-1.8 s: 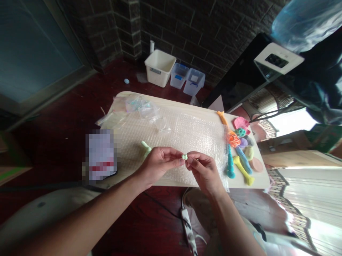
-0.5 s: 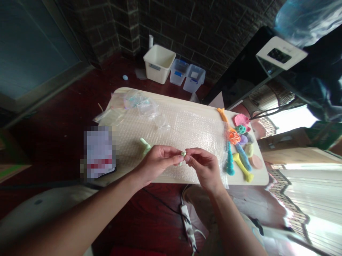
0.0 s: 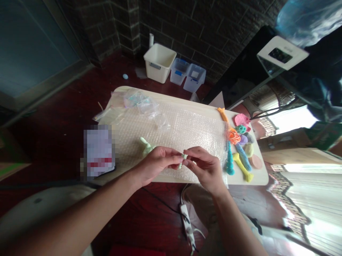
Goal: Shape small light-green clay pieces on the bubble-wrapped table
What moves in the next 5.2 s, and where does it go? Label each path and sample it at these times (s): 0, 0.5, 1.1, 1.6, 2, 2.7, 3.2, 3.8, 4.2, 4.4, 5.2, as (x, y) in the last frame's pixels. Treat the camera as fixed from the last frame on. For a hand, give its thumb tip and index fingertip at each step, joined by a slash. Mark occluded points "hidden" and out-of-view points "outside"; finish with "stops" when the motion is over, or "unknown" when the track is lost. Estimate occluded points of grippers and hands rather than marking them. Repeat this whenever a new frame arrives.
small light-green clay sprig: (183, 159) (183, 159) (184, 160) (183, 159) (181, 159) (183, 157) (180, 153) hidden hidden hidden hidden
large light-green clay lump: (146, 146) (146, 146) (146, 146) (146, 146) (146, 146) (146, 146) (155, 151) (158, 149) (164, 146) (164, 149) (160, 144)
left hand: (185, 159)/(186, 160) (185, 157)/(187, 159) (185, 156)/(186, 160) (185, 156)/(186, 159) (183, 156)/(184, 158) (179, 149)/(180, 152) (142, 147)/(156, 139) (154, 154)/(158, 147) (165, 155)/(162, 145) (169, 157)/(166, 141) (154, 132)/(153, 131)
right hand: (185, 162)/(185, 152) (185, 162)/(185, 153) (186, 161)/(187, 155) (184, 160)/(184, 155) (183, 161)/(183, 156) (184, 159)/(184, 154) (185, 152)/(183, 151) (169, 157)/(170, 150) (168, 152)/(170, 147) (170, 153)/(170, 149) (164, 158)/(166, 147)

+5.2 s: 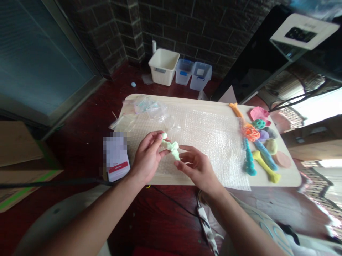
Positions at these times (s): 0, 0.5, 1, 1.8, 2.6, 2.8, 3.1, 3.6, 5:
large light-green clay lump: (172, 147) (173, 152) (178, 152) (179, 153) (180, 155) (180, 156) (178, 156) (179, 156) (182, 158)
left hand: (165, 136)/(164, 135) (177, 151)/(180, 140) (181, 156)/(184, 150) (181, 155)/(185, 152) (182, 156)/(186, 154) (182, 157)/(185, 156) (181, 158)/(185, 155) (181, 157)/(185, 155) (182, 159)/(186, 159)
right hand: (177, 161)/(178, 149) (182, 156)/(183, 153) (185, 156)/(183, 153) (184, 155)/(184, 155) (186, 160)/(183, 157) (185, 159)/(184, 158) (185, 158)/(186, 156) (183, 158)/(184, 156) (186, 160)/(187, 159)

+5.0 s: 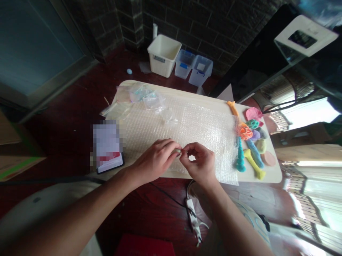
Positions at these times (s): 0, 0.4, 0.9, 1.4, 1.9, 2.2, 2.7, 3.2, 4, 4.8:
large light-green clay lump: (178, 151) (170, 146) (165, 148) (162, 150) (168, 157) stops
left hand: (177, 153)/(182, 152) (173, 147)/(177, 145) (166, 140)/(167, 139) (165, 137)/(170, 133) (176, 145)/(175, 147) (181, 147)/(183, 145) (182, 145)/(184, 145) (198, 154)/(197, 149) (169, 147)/(170, 149) (169, 138)/(170, 137)
right hand: (182, 153)/(182, 152) (203, 139)/(204, 134) (228, 129)/(225, 135) (212, 138)/(214, 138) (205, 140)/(206, 142) (208, 143)/(204, 143) (234, 143)/(223, 152) (204, 147)/(199, 160) (198, 139)/(195, 143) (205, 137)/(202, 143)

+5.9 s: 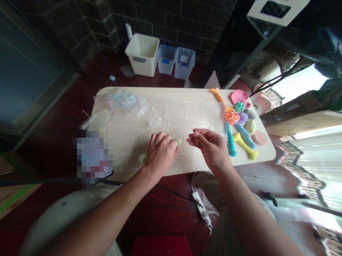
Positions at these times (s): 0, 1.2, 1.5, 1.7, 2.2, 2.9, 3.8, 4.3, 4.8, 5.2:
small light-green clay sprig: (178, 142) (152, 135) (150, 136) (152, 138) (159, 144) (159, 143) (153, 140) (157, 138) stops
left hand: (178, 147)/(176, 148) (159, 141)/(158, 140) (156, 141)/(156, 130) (156, 139)/(157, 130) (160, 138)/(163, 135) (161, 138)/(163, 137) (154, 135)/(156, 134) (158, 133)/(160, 133) (159, 133)/(160, 133) (160, 134)/(162, 133)
right hand: (194, 133)/(195, 133) (166, 129)/(168, 127) (166, 131)/(169, 127) (170, 126)/(170, 132) (176, 132)/(177, 129) (172, 137)/(174, 133) (167, 137)/(168, 135) (169, 139)/(170, 134) (169, 141)/(170, 136) (170, 141)/(170, 137)

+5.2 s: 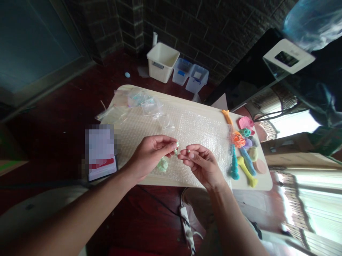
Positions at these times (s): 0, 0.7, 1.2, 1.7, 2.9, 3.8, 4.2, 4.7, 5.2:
small light-green clay sprig: (176, 148) (180, 152) (183, 155) stops
left hand: (181, 144)/(179, 143) (182, 151)/(181, 146) (184, 154)/(182, 148) (185, 154)/(183, 148) (187, 156)/(184, 150) (187, 158)/(185, 153) (186, 156)/(182, 150) (186, 155)/(182, 149) (185, 154)/(182, 148)
right hand: (188, 154)/(187, 148) (189, 153)/(189, 151) (185, 155)/(185, 154) (184, 154)/(185, 156) (185, 153)/(183, 153) (185, 154)/(184, 156) stops

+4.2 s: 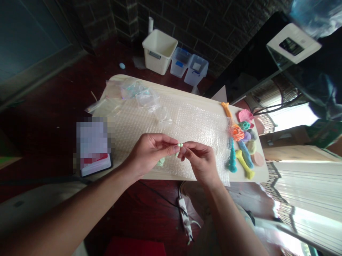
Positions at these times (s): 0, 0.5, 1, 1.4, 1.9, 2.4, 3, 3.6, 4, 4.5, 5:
small light-green clay sprig: (178, 149) (179, 149) (179, 148) (179, 148) (180, 148) (180, 148) (181, 149) (184, 144) stops
large light-green clay lump: (161, 162) (161, 162) (161, 162) (161, 162) (161, 162) (161, 162) (161, 162) (160, 154) (161, 155) (167, 152) (169, 150)
left hand: (183, 150)/(179, 144) (183, 148)/(179, 143) (182, 147)/(179, 142) (182, 147)/(179, 143) (181, 147)/(179, 143) (182, 147)/(178, 143) (179, 144)/(179, 139) (163, 150)/(162, 144) (164, 150)/(164, 147) (173, 145)/(175, 144) (177, 149)/(177, 147)
right hand: (181, 149)/(180, 149) (181, 149)/(179, 150) (183, 148)/(180, 151) (182, 149)/(180, 150) (181, 148)/(179, 152) (185, 147)/(183, 139) (184, 148)/(183, 143) (186, 142)/(184, 141) (192, 138)/(189, 137) (178, 150)/(176, 144) (180, 151)/(177, 148)

